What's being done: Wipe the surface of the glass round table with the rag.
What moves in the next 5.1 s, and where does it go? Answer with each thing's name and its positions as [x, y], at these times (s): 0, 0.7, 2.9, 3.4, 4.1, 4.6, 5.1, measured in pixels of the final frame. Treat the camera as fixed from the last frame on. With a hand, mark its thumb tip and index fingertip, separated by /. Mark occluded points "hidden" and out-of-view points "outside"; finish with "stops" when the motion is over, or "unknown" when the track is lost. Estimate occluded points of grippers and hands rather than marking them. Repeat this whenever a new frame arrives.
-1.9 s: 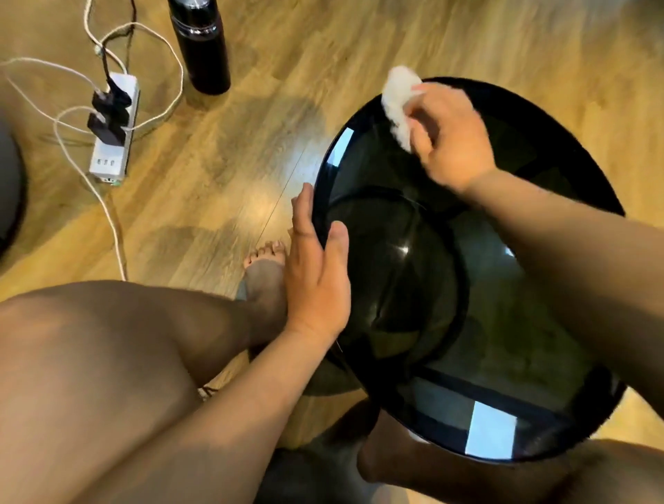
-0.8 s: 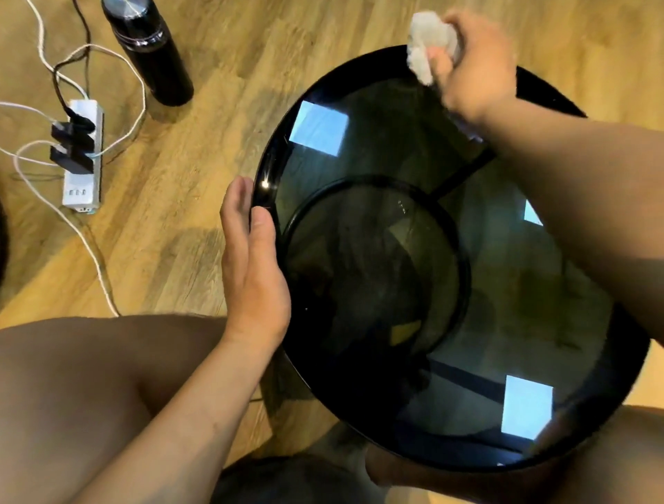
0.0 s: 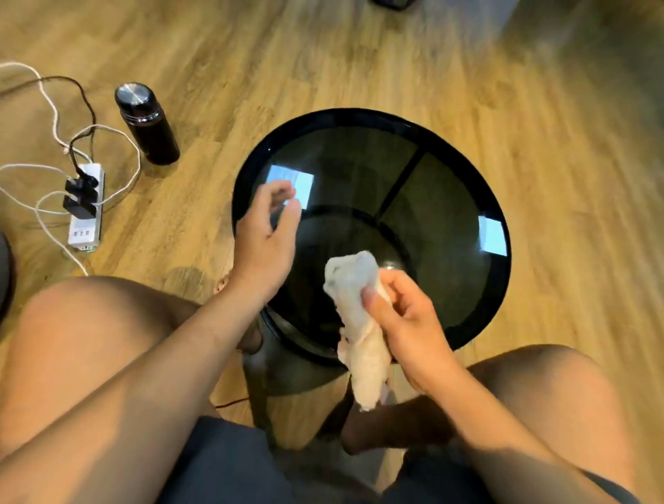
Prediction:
light grey rag: [359, 322] [430, 318] [262, 123] [358, 98] [485, 177] [416, 121] [511, 220]
left hand: [307, 211]/[307, 200] [402, 286]/[394, 250] [246, 253]/[240, 246] [307, 126]/[289, 131] [396, 128]/[370, 116] [396, 141]/[378, 122] [459, 220]/[472, 172]
right hand: [374, 288]/[363, 283] [478, 288]/[443, 276] [245, 125]/[276, 142] [338, 86]/[359, 117] [477, 166]/[487, 193] [422, 121]/[424, 138] [509, 215]/[502, 226]

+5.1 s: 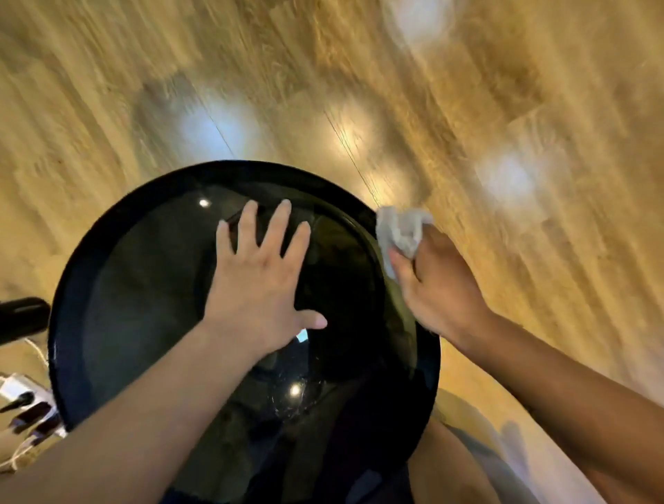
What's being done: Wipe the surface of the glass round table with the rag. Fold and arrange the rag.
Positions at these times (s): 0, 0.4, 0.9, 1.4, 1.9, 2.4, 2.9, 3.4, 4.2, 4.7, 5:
light grey rag: [400, 234] [318, 167] [433, 280] [431, 408] [434, 388] outside outside outside [161, 494] [254, 467] outside
left hand: [333, 312]/[305, 209] [331, 333]/[308, 229] [328, 335]/[306, 232] [326, 334]/[313, 229] [171, 448]/[115, 418] outside/[118, 481] outside outside outside/[138, 457] [227, 496]/[257, 423] outside
right hand: [392, 241]/[396, 241] [320, 185]/[327, 172] [410, 287]/[412, 273] [412, 417]/[406, 423] [431, 376]/[422, 391] outside outside/[41, 468] outside [145, 463]/[137, 445] [249, 469]/[239, 450] outside/[296, 483]

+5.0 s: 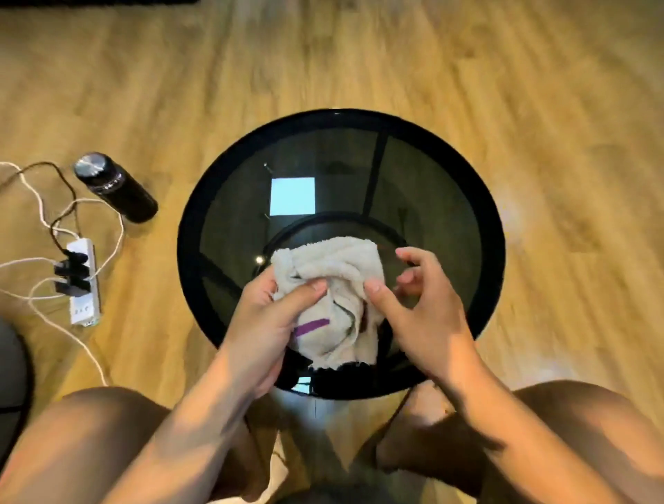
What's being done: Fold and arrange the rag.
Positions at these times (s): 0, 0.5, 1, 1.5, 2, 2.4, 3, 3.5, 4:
light grey rag: [330, 299] outside outside outside outside outside [440, 449] [616, 330] [599, 347]
left hand: [329, 290]/[332, 261] outside outside unknown
right hand: [364, 277]/[380, 259] outside/[364, 461] outside/[395, 489] unknown

